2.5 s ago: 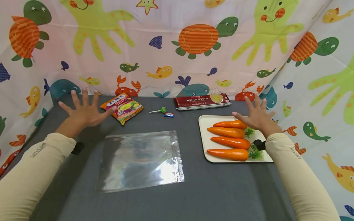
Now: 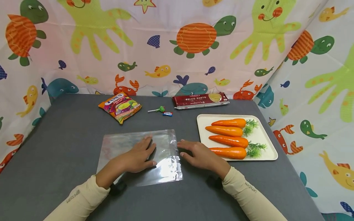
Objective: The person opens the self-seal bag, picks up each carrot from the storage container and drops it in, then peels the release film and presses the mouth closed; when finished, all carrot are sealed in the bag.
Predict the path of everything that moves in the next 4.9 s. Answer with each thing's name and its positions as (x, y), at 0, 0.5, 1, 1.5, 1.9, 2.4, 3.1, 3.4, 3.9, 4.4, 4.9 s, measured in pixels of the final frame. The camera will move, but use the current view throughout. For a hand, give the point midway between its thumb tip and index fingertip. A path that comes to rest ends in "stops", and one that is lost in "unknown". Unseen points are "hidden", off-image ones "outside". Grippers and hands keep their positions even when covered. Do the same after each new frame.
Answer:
left hand: (158, 152) (165, 153) (166, 152) (164, 152) (162, 151) (164, 152) (160, 145) (157, 144) (153, 143) stops
right hand: (180, 148) (174, 152) (175, 155) (175, 154) (175, 154) (175, 154) (176, 154) (176, 154) (177, 153) (180, 152) (194, 144)

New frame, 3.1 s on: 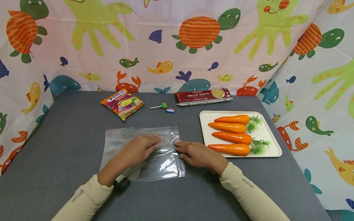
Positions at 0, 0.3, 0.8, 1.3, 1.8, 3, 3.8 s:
left hand: (162, 142) (160, 141) (156, 140) stops
right hand: (178, 151) (178, 151) (180, 150) (182, 149) (197, 141) (246, 143) (247, 146)

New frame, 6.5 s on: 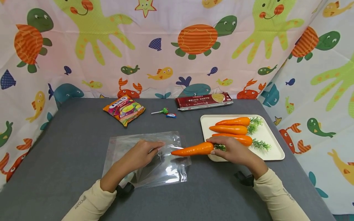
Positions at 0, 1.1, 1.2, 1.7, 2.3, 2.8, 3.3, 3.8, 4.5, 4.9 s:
orange carrot with green leaves: (197, 150) (179, 159) (178, 159) (175, 158) (171, 164) (170, 167) stops
right hand: (210, 147) (192, 153) (190, 153) (188, 152) (184, 159) (184, 160) (197, 151) (214, 145) (238, 137) (246, 132)

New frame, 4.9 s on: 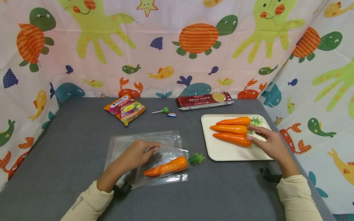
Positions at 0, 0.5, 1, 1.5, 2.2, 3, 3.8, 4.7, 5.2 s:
orange carrot with green leaves: (236, 139) (236, 139) (236, 139) (235, 139) (233, 140) (226, 142) (214, 148) (206, 152) (199, 151)
right hand: (247, 132) (250, 134) (249, 137) (246, 140) (245, 141) (237, 142) (227, 147) (219, 149) (212, 148)

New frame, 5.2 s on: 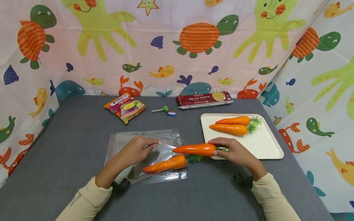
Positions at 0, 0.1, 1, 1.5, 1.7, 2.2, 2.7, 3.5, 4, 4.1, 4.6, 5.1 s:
orange carrot with green leaves: (199, 150) (196, 150) (185, 148) (180, 149) (181, 149) (178, 148) (176, 149) (170, 152) stops
right hand: (211, 147) (209, 147) (197, 145) (191, 145) (191, 146) (188, 146) (187, 145) (181, 148) (184, 145) (185, 144) (195, 143) (197, 168)

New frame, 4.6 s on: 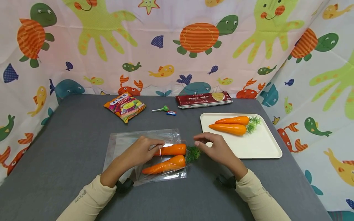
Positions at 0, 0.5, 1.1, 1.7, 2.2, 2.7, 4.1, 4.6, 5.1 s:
clear self-seal plastic bag: (147, 155) (147, 155) (148, 156) (149, 158) (149, 159) (150, 157) (162, 144) stops
orange carrot with green leaves: (168, 165) (168, 165) (168, 165) (168, 165) (168, 165) (169, 163) (185, 148) (187, 147) (185, 151)
orange carrot with green leaves: (171, 150) (171, 150) (171, 150) (171, 150) (170, 150) (168, 147) (172, 142) (172, 144) (170, 146)
left hand: (166, 146) (167, 145) (170, 148) (176, 129) (181, 131) (177, 125) (161, 114) (159, 113) (156, 110)
right hand: (195, 142) (197, 167) (191, 169) (189, 169) (189, 168) (190, 165) (206, 138) (211, 127) (212, 124)

